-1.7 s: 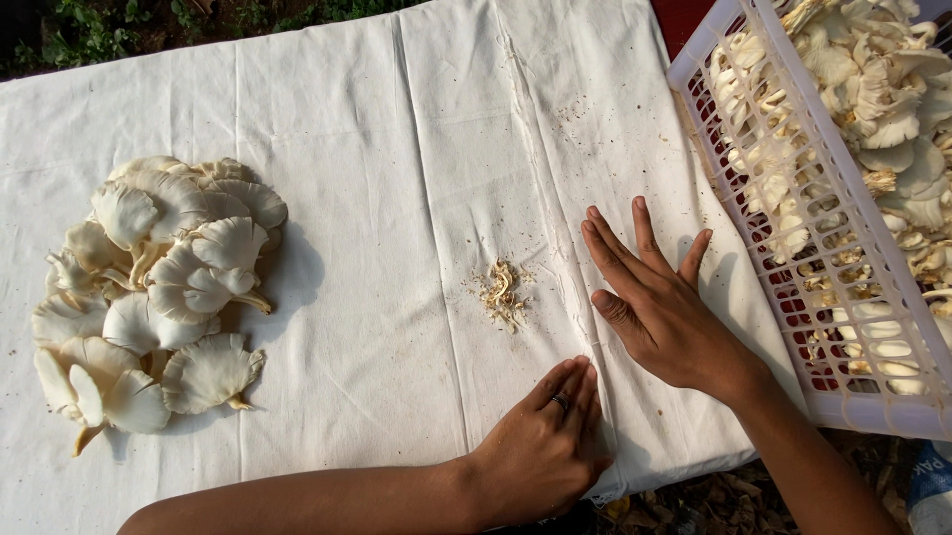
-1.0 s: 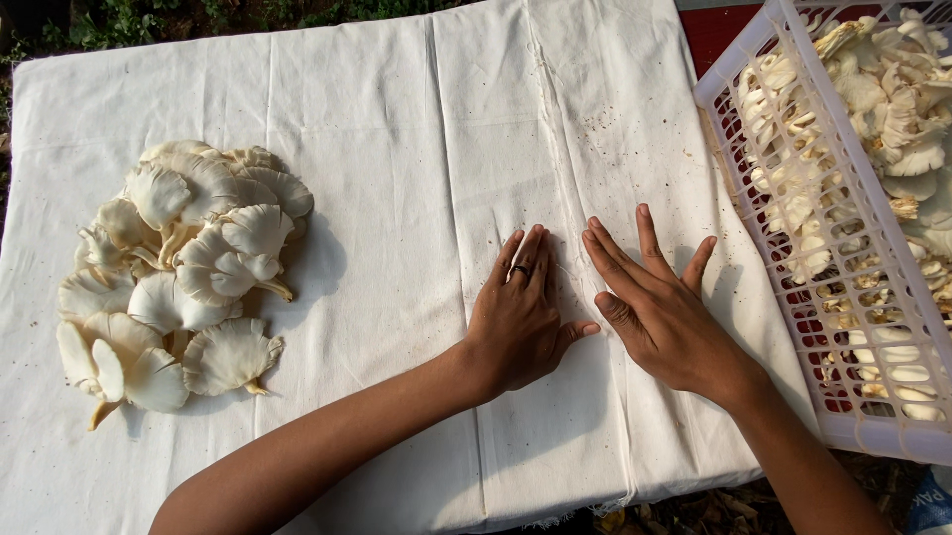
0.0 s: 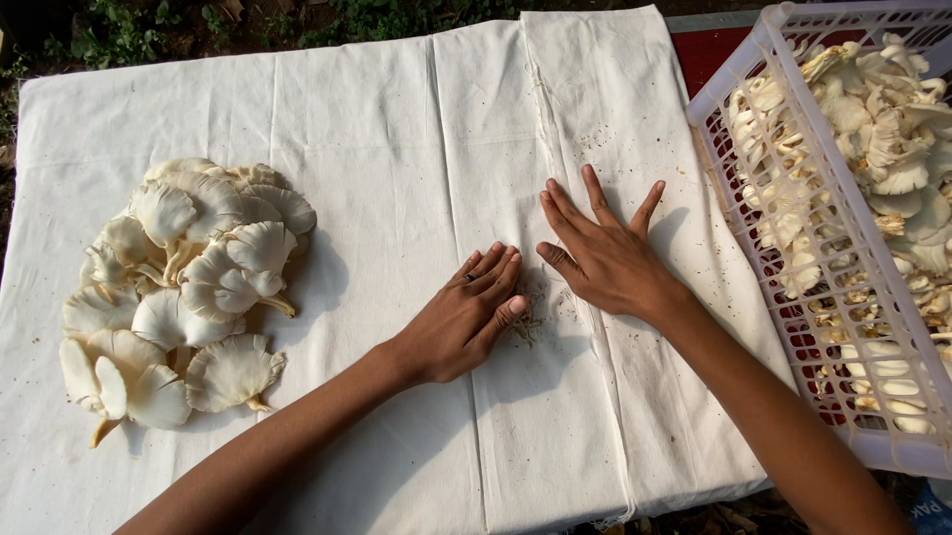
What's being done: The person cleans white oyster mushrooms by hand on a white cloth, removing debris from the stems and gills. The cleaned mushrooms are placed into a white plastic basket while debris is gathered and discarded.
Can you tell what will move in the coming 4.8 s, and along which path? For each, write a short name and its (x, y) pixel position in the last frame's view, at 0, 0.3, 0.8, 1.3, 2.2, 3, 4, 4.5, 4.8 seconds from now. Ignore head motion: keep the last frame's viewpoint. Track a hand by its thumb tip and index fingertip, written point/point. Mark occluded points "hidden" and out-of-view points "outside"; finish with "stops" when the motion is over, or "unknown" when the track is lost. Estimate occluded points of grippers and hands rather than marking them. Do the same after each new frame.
white oyster mushroom cluster: (884, 131) (884, 131) (884, 131) (884, 131) (884, 131) (884, 131) (887, 157) (948, 150) outside
small pile of mushroom debris: (525, 317) (520, 313) (520, 313) (520, 313) (516, 317) hidden (495, 305) stops
left hand: (526, 302)/(524, 258) (489, 297)/(508, 262) (503, 361)/(497, 292) (491, 384)/(463, 289) (499, 336)/(518, 279) (677, 292)/(689, 278) (820, 104)/(826, 101) (947, 84)/outside outside
right hand: (537, 245)/(544, 196) (560, 303)/(553, 246) (553, 364)/(571, 283) (516, 421)/(485, 360) (563, 316)/(517, 295) (717, 324)/(716, 298) (905, 111)/(911, 80) outside outside

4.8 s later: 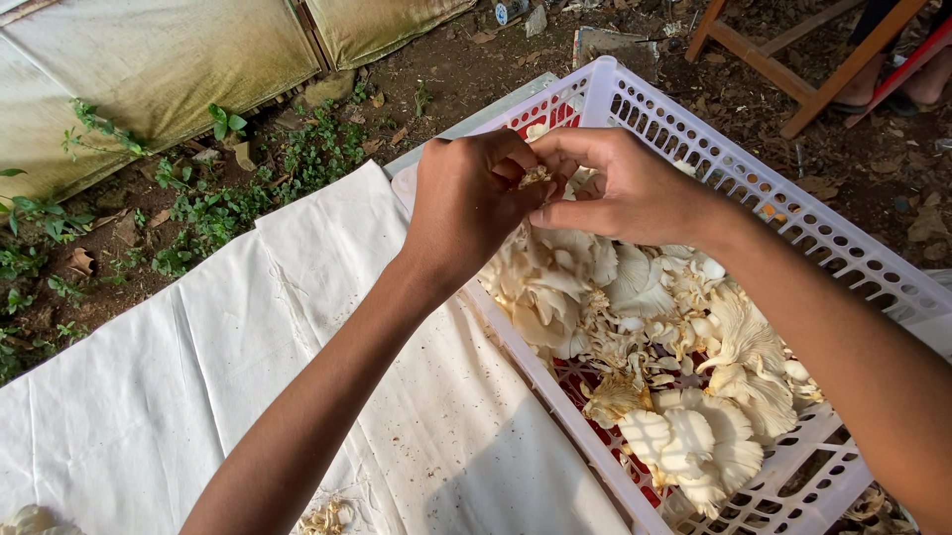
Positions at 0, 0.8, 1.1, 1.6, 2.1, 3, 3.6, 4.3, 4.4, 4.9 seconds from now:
white oyster mushroom cluster: (544, 260) (584, 284) (524, 316) outside outside outside outside outside outside outside
left hand: (549, 193)/(535, 168) (567, 210)/(563, 190) (456, 254)/(451, 245) outside outside outside outside outside outside outside
right hand: (534, 216)/(513, 172) (604, 199)/(552, 206) (528, 191)/(534, 184) outside/(277, 389) (172, 525)/(139, 506) outside/(225, 526) outside/(207, 454) outside outside outside

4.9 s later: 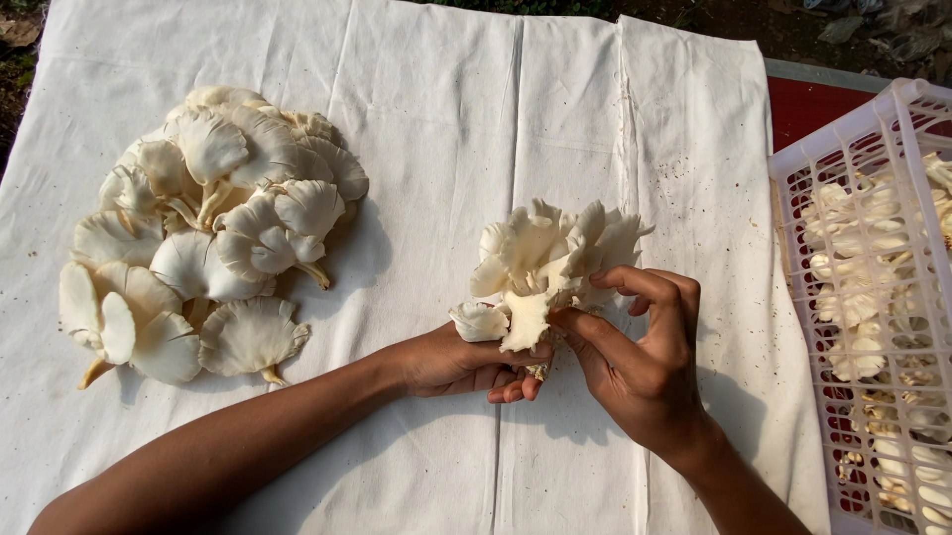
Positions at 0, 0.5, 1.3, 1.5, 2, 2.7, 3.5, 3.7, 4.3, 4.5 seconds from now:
white oyster mushroom cluster: (547, 275) (540, 273) (551, 282) (556, 289) (562, 292) (540, 271) (554, 292) (556, 293) (553, 292) (552, 279)
left hand: (547, 358)/(539, 369) (542, 342)/(545, 360) (548, 355)/(548, 378) (553, 372)/(549, 389) (546, 370)/(549, 384) (542, 345)/(548, 370) (530, 373)/(534, 395) (533, 363)/(537, 393) (538, 374)/(532, 396) (538, 352)/(547, 365)
right hand: (565, 310)/(557, 310) (559, 327)/(573, 331) (569, 339)/(553, 332) (567, 333)/(552, 326) (578, 320)/(566, 316) (586, 342)/(583, 334) (587, 343)/(580, 354) (584, 338)/(583, 343) (599, 330)/(586, 340) (593, 330)/(576, 332)

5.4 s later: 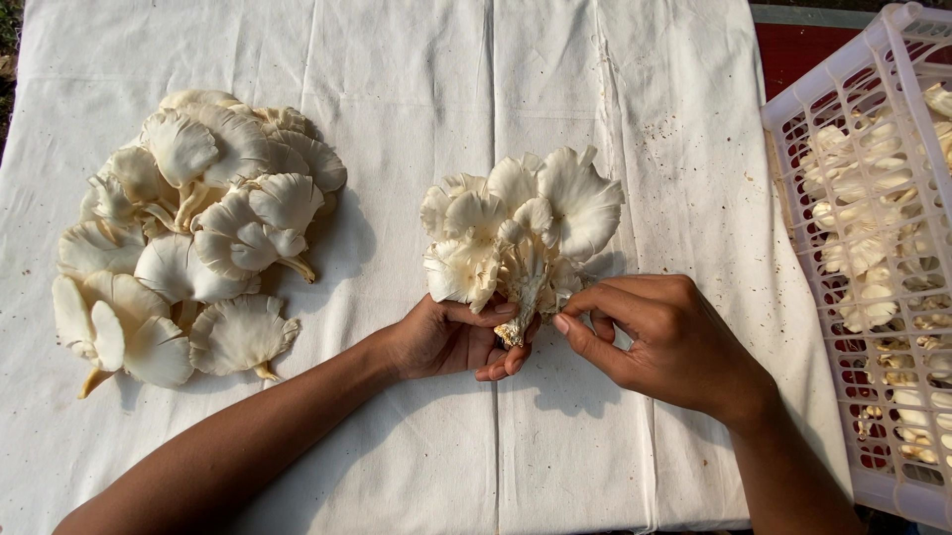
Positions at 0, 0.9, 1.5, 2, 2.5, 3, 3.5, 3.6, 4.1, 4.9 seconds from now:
white oyster mushroom cluster: (518, 235) (520, 237) (520, 239) (511, 235) (521, 241) (486, 211) (498, 220) (502, 224) (497, 226) (498, 241)
left hand: (514, 313)/(522, 340) (512, 320)/(526, 344) (514, 314)/(515, 336) (502, 314)/(511, 325) (508, 313)/(523, 338) (487, 288)/(514, 308) (496, 301)/(509, 330) (492, 309)/(511, 333) (496, 306)/(530, 326) (494, 316)/(515, 329)
right hand: (563, 323)/(567, 319) (548, 322)/(545, 307) (538, 314)/(546, 311) (539, 301)/(537, 298) (551, 302)/(560, 295) (577, 301)/(577, 309) (574, 434)/(588, 440) (576, 429)/(589, 437) (576, 299)/(567, 305) (549, 288)/(544, 256)

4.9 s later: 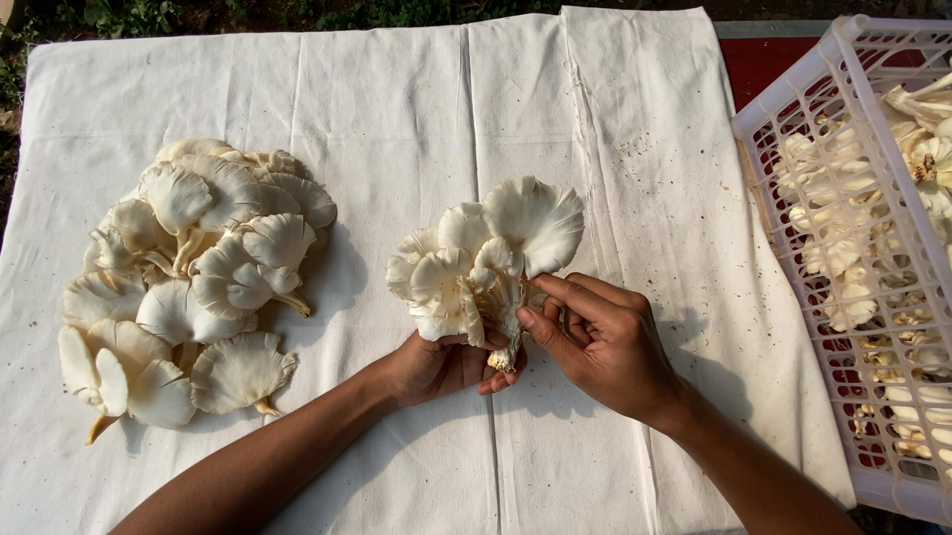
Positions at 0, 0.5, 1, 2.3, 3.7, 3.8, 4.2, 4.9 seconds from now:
right hand: (531, 309)/(524, 279) (529, 309)/(530, 295) (535, 310)/(536, 318) (535, 313)/(523, 291) (550, 316)/(549, 317) (547, 323)/(548, 327) (548, 338)/(553, 332) (542, 320)/(540, 319)

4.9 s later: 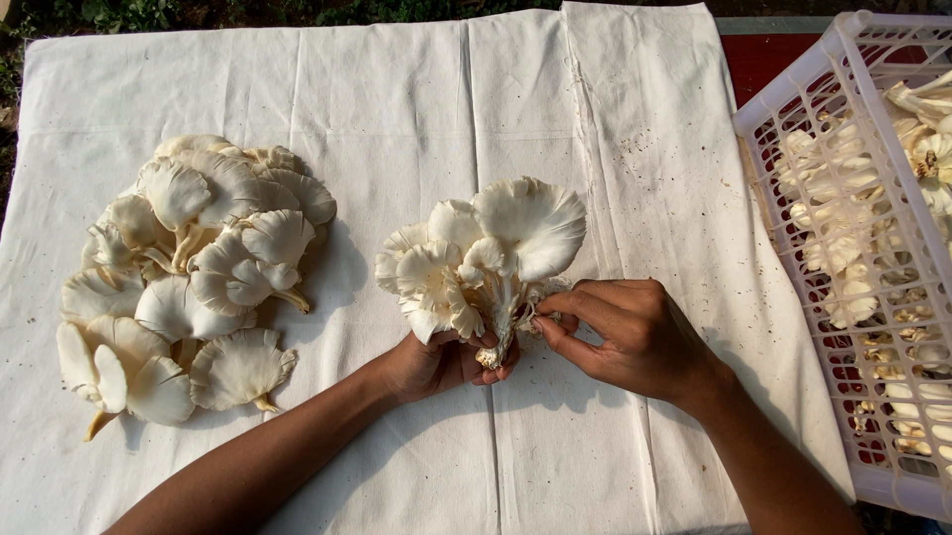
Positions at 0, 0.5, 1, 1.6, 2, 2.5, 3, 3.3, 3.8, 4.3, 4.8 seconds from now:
white oyster mushroom cluster: (478, 263) (479, 264) (480, 264) (494, 273) (513, 282) (509, 276) (502, 279) (511, 298) (480, 245) (499, 257) (508, 271)
left hand: (478, 329)/(502, 345) (481, 328)/(504, 344) (492, 337)/(509, 347) (491, 326)/(505, 341) (503, 350)/(505, 339) (506, 341)/(507, 333) (502, 340)/(503, 335) (495, 325)/(496, 330) (477, 300)/(484, 324) (478, 309)/(494, 317) (497, 341)/(525, 346)
right hand: (543, 315)/(541, 314) (544, 317)/(550, 324) (575, 311)/(588, 322) (580, 280)/(581, 240) (574, 275)/(603, 214) (647, 266)/(652, 201) (587, 343)/(608, 318) (585, 354)/(594, 318) (599, 252)/(668, 211) (607, 257)/(629, 204) (555, 288)/(588, 221)

